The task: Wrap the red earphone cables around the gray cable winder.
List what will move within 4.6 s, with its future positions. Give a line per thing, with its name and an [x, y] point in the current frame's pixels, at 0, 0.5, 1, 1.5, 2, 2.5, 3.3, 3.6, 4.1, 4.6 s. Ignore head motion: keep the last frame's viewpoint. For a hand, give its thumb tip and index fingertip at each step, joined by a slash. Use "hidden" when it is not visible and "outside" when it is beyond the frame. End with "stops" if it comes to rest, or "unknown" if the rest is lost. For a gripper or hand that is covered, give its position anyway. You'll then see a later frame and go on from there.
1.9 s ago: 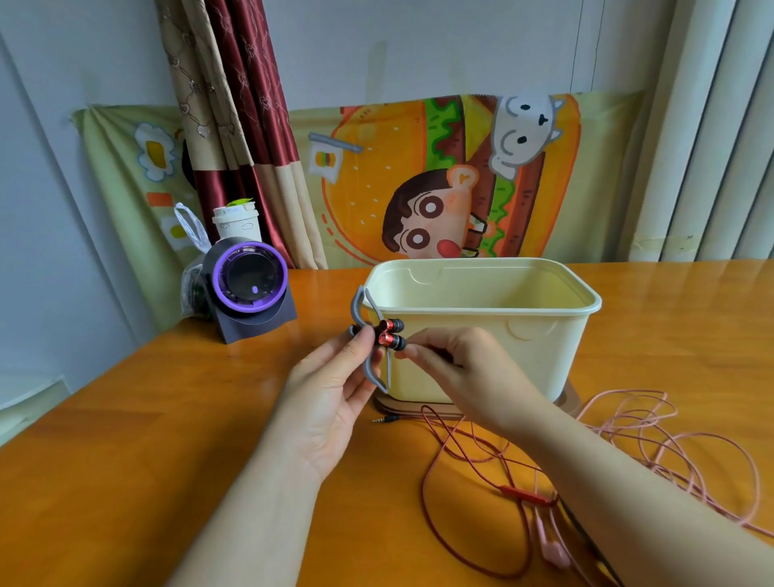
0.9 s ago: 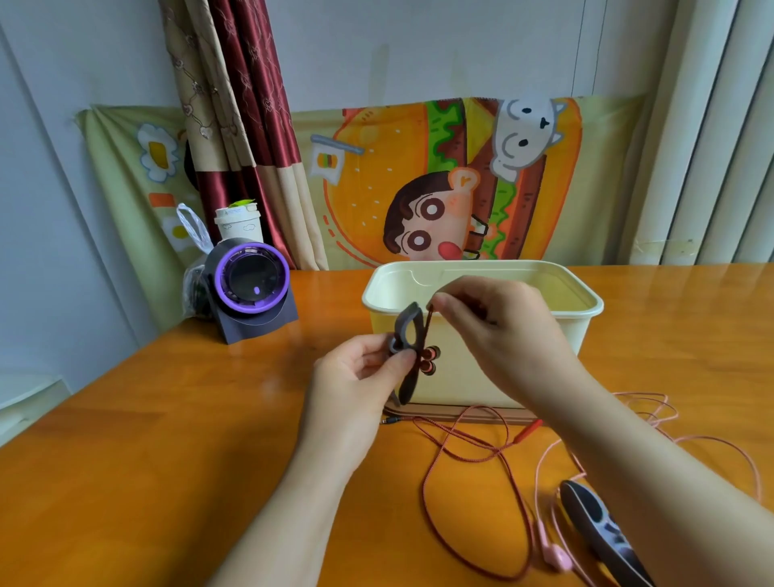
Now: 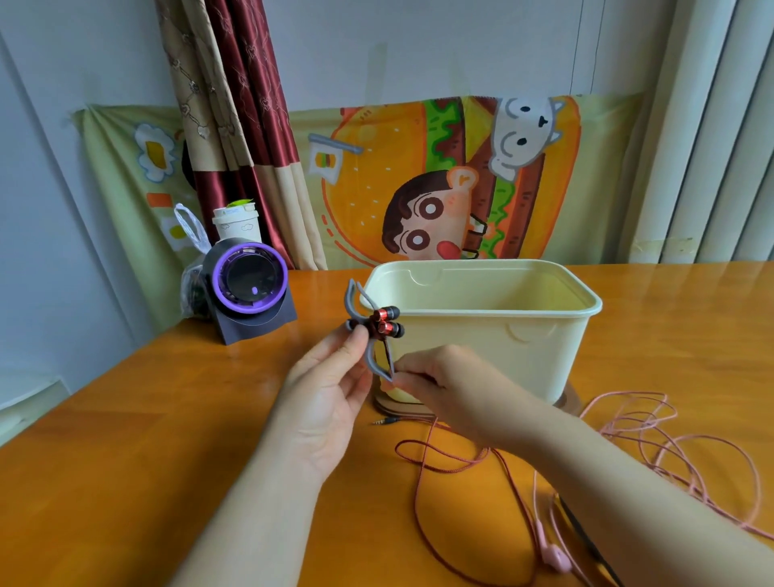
gray cable winder: [369, 329] [410, 352] [382, 321] [410, 359] [377, 318] [363, 327] [394, 346] [426, 359] [407, 339] [356, 329]
red earphones with cable: [450, 448] [465, 434] [460, 448] [475, 435] [456, 453] [444, 464] [451, 465] [444, 365] [423, 343] [367, 324]
left hand: [369, 333]/[377, 313] [404, 355]/[410, 329] [378, 333]/[381, 309] [406, 363]/[401, 342] [380, 328]/[381, 306] [361, 329]/[361, 316] [397, 353]/[386, 337] [423, 366]/[423, 343] [401, 348]/[407, 323] [352, 329]/[358, 315]
right hand: [385, 372]/[407, 405] [438, 280]/[425, 304] [396, 363]/[404, 398] [424, 306]/[421, 324] [395, 345]/[406, 383] [400, 375]/[397, 410] [385, 382]/[404, 422] [440, 293]/[443, 331] [416, 342]/[420, 374] [389, 379]/[386, 404]

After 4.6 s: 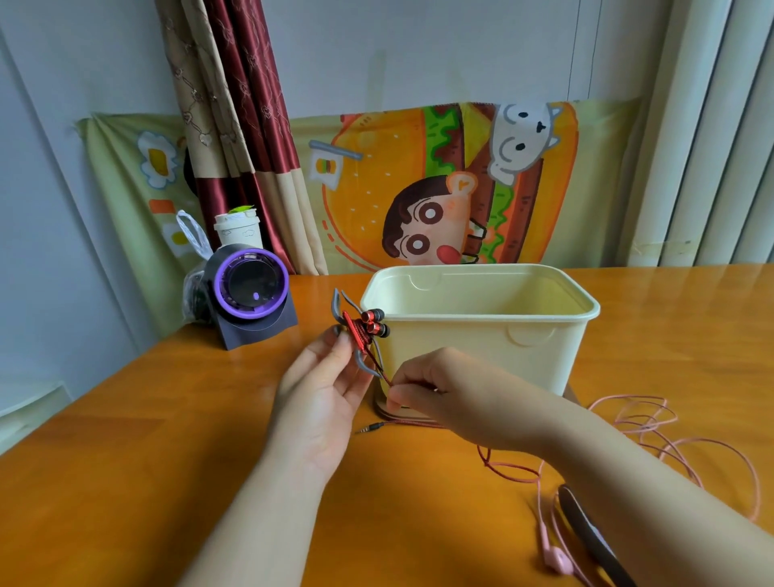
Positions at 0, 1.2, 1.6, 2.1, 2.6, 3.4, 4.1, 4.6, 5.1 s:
gray cable winder: [356, 334] [433, 370] [345, 317] [346, 332] [360, 345] [415, 380] [312, 325] [239, 354] [226, 312]
red earphones with cable: [366, 329] [448, 375] [356, 313] [350, 323] [367, 337] [429, 385] [313, 315] [240, 347] [220, 306]
left hand: [351, 335]/[358, 321] [421, 374]/[434, 347] [343, 319]/[349, 299] [343, 329]/[355, 324] [361, 340]/[371, 330] [409, 385]/[415, 360] [312, 322]/[321, 314] [238, 346]/[243, 342] [219, 316]/[238, 304]
right hand: [388, 384]/[385, 408] [470, 279]/[456, 308] [396, 374]/[391, 408] [409, 376]/[415, 408] [399, 393]/[398, 426] [435, 300]/[434, 311] [401, 387]/[390, 385] [490, 428]/[494, 440] [484, 426]/[491, 438]

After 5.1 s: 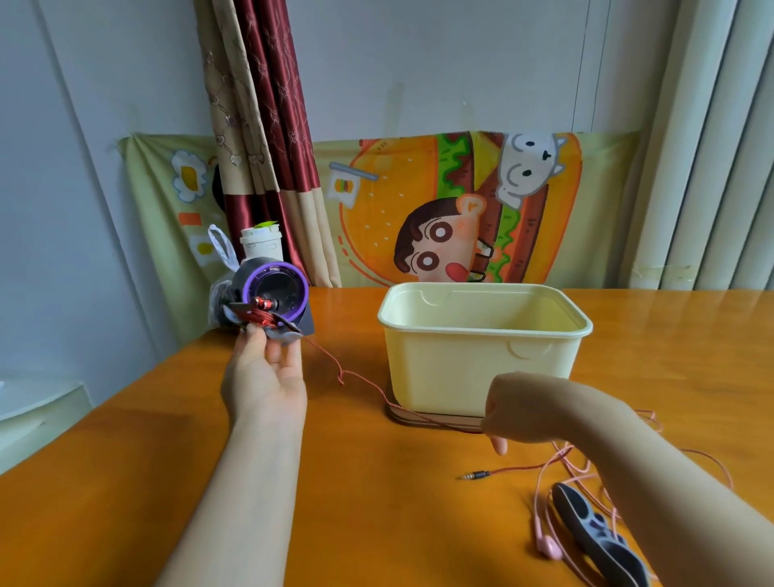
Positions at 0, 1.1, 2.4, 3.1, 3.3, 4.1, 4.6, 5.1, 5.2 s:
gray cable winder: [261, 320] outside outside [478, 247] [495, 269] [447, 294] [383, 227] [471, 343] [479, 334]
red earphones with cable: [259, 313] outside outside [508, 247] [521, 266] [469, 301] [399, 219] [495, 349] [497, 336]
left hand: [255, 322]/[271, 312] outside outside [471, 240]/[462, 212] [489, 267]/[484, 230] [436, 292]/[435, 266] [380, 230]/[385, 207] [461, 340]/[457, 309] [488, 336]/[469, 298]
right hand: [487, 429]/[492, 441] [453, 133]/[415, 186] [416, 65]/[373, 148] [511, 15]/[551, 95] [512, 55]/[525, 133] [469, 152]/[497, 230] [430, 293]/[435, 355] [485, 154]/[530, 218] [496, 144]/[509, 213]

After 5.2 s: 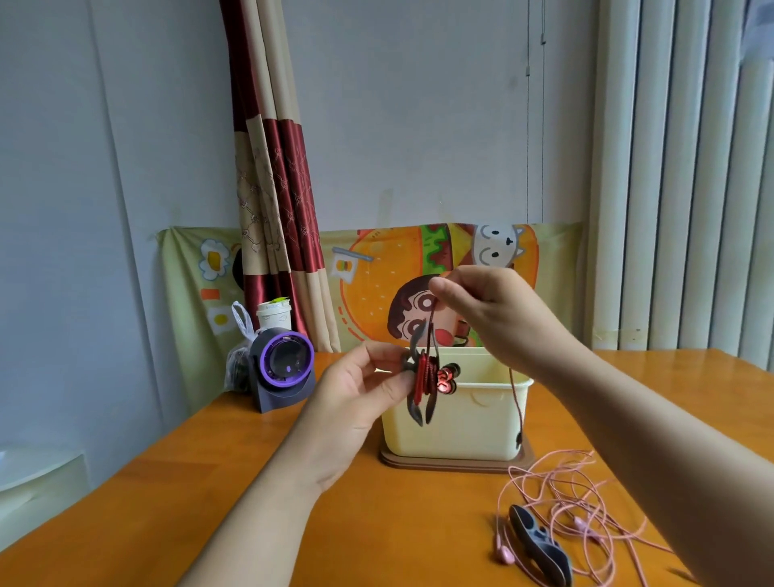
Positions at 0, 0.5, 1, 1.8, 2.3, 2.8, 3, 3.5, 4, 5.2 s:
gray cable winder: [422, 375] [364, 337] [418, 371] [368, 353] [353, 348] [411, 380] [424, 391] [427, 400] [419, 388] [387, 392]
red earphones with cable: [432, 376] [372, 331] [428, 373] [375, 350] [354, 338] [418, 379] [432, 392] [437, 402] [424, 406] [394, 403]
left hand: [425, 376]/[418, 356] [361, 335]/[359, 323] [412, 373]/[413, 352] [359, 355]/[362, 340] [353, 347]/[358, 343] [403, 376]/[402, 363] [416, 390]/[417, 376] [421, 406]/[424, 381] [412, 385]/[423, 366] [390, 384]/[392, 357]
right hand: [426, 277]/[435, 311] [396, 373]/[393, 398] [416, 279]/[433, 310] [393, 367]/[395, 387] [402, 399]/[406, 421] [414, 313]/[430, 348] [417, 318]/[427, 334] [423, 330]/[424, 350] [401, 346]/[407, 368] [404, 372]/[402, 383]

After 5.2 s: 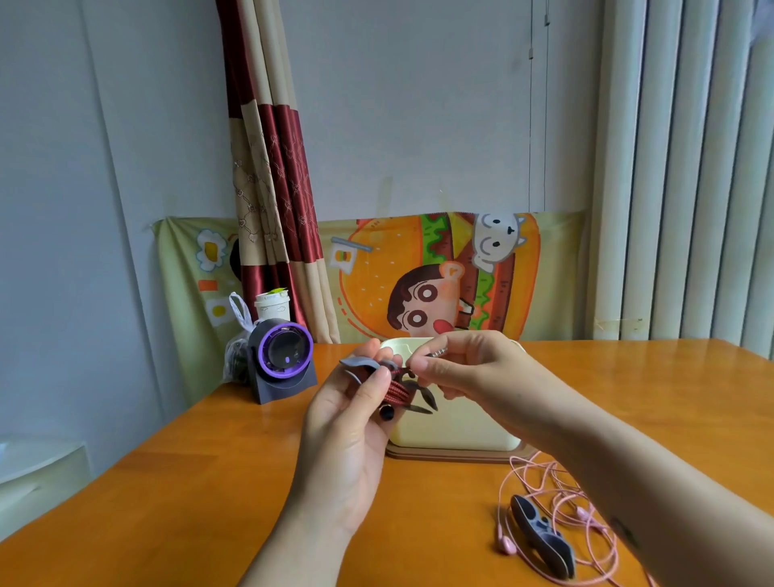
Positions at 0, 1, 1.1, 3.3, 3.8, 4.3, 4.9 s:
gray cable winder: [387, 382] [388, 406] [386, 404] hidden hidden [399, 408] [426, 352]
red earphones with cable: [394, 393] [384, 418] [381, 418] [408, 383] [412, 388] [412, 402] [425, 359]
left hand: [390, 373]/[392, 345] [400, 401]/[406, 349] [396, 403]/[404, 351] unknown
right hand: [405, 361]/[403, 372] [402, 389]/[402, 392] [397, 389]/[399, 388] [405, 393]/[418, 393] [407, 397]/[424, 392] [424, 389]/[422, 394] [438, 367]/[439, 355]

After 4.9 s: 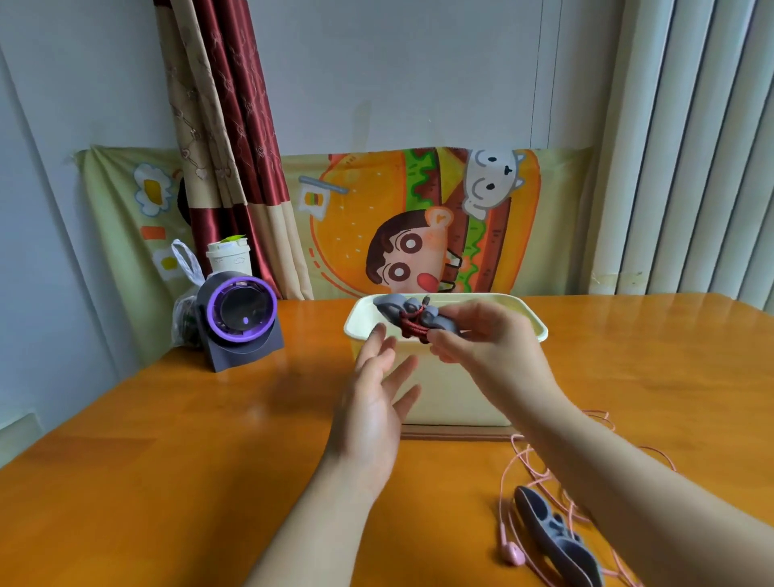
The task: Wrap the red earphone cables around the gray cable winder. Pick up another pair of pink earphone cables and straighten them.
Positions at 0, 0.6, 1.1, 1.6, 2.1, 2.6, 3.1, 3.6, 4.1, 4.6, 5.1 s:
gray cable winder: [558, 537] [558, 537] [573, 555] [433, 455] [389, 510] [385, 538] stops
pink earphones with cable: [554, 490] [554, 490] [554, 490] [554, 490] [627, 539] [636, 521] [549, 485] [472, 457] [519, 509] [535, 518] [483, 514]
left hand: [391, 347]/[401, 315] [436, 426]/[453, 412] [537, 521]/[577, 498] [414, 443]/[418, 421] [384, 480]/[385, 449] [581, 381]/[530, 302] [339, 322]/[312, 292] [305, 321]/[267, 308] [249, 358]/[220, 328] [408, 356]/[388, 323] [353, 267]/[383, 275]
right hand: [430, 335]/[432, 318] [475, 335]/[469, 333] [618, 546]/[572, 521] [634, 575]/[646, 561] outside/[606, 583] [673, 326]/[692, 344] [682, 356]/[654, 374] [727, 325]/[643, 345] [694, 341]/[703, 379] [584, 307]/[582, 342] [615, 311]/[604, 324]

